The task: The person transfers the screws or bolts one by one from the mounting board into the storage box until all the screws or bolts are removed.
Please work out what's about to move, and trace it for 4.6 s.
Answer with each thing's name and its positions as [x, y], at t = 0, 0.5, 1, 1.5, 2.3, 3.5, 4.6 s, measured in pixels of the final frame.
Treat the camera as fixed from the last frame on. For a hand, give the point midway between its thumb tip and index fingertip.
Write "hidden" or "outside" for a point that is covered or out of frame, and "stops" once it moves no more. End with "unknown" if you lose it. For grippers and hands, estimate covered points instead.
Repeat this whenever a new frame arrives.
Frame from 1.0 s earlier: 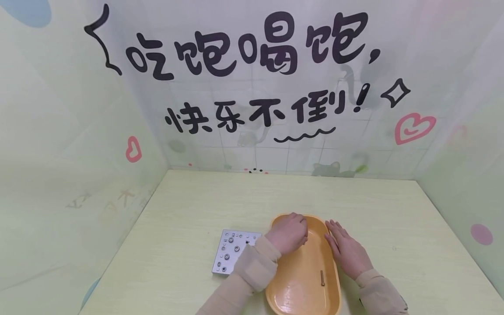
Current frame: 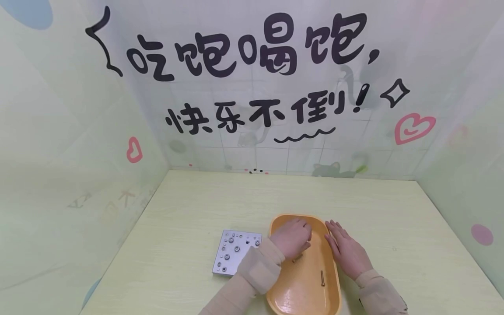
thin metal screw: [297, 258] [291, 233] stops
left hand: [301, 242] [293, 234] [259, 221] [239, 222] [231, 238] [231, 249] [229, 241]

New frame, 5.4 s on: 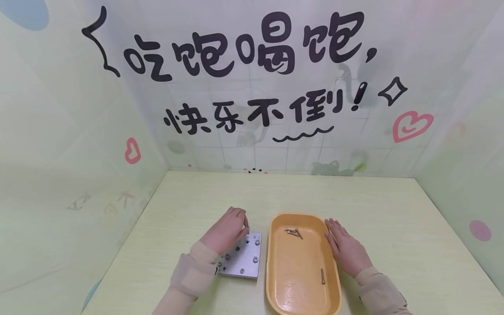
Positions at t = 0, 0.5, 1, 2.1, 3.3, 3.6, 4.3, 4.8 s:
short thick metal bolt: [247, 228] [259, 223] [274, 220] hidden hidden hidden [310, 249] [310, 249]
left hand: [240, 227] [252, 221] [267, 219] [294, 225] [304, 241] [304, 242] [302, 239] [286, 231]

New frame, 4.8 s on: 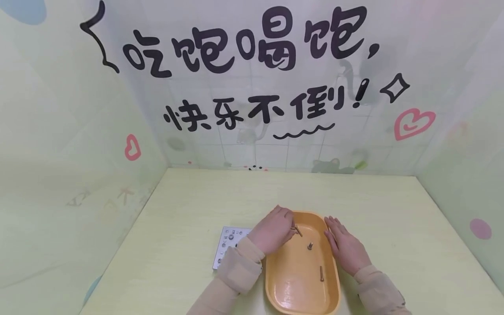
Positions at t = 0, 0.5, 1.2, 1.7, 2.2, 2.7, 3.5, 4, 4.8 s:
left hand: [286, 229] [269, 227] [246, 227] [232, 229] [226, 232] [218, 236] [215, 243] stops

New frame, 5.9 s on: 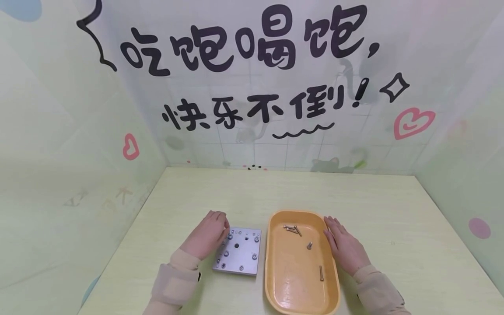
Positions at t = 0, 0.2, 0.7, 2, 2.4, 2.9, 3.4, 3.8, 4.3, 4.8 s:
medium dark metal bolt: [228, 234] [233, 231] [248, 224] [286, 227] hidden hidden hidden hidden [316, 253] [316, 253]
left hand: [220, 229] [225, 227] [241, 221] [280, 222] [290, 230] [300, 232] [301, 234] [302, 234] [297, 233] [254, 220]

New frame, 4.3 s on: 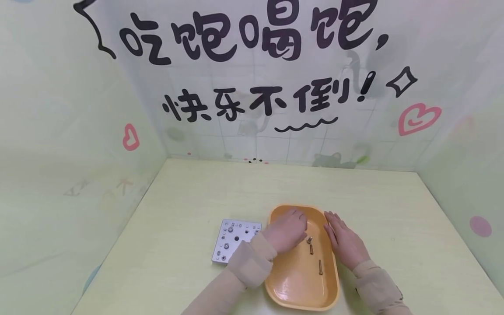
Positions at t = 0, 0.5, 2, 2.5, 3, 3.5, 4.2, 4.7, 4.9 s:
left hand: [298, 228] [255, 215] [236, 243] [236, 249] [238, 258] [236, 260] [235, 260] [236, 259] [237, 254]

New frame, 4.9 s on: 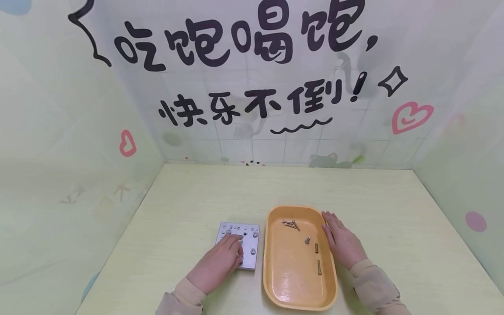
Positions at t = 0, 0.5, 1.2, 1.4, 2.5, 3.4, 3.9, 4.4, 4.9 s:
small silver bolt: [240, 259] [246, 239] [266, 228] [272, 227] [303, 227] hidden hidden hidden [300, 232]
left hand: [235, 256] [240, 238] [260, 228] [267, 227] [297, 227] [301, 234] [299, 235] [292, 233] [274, 224]

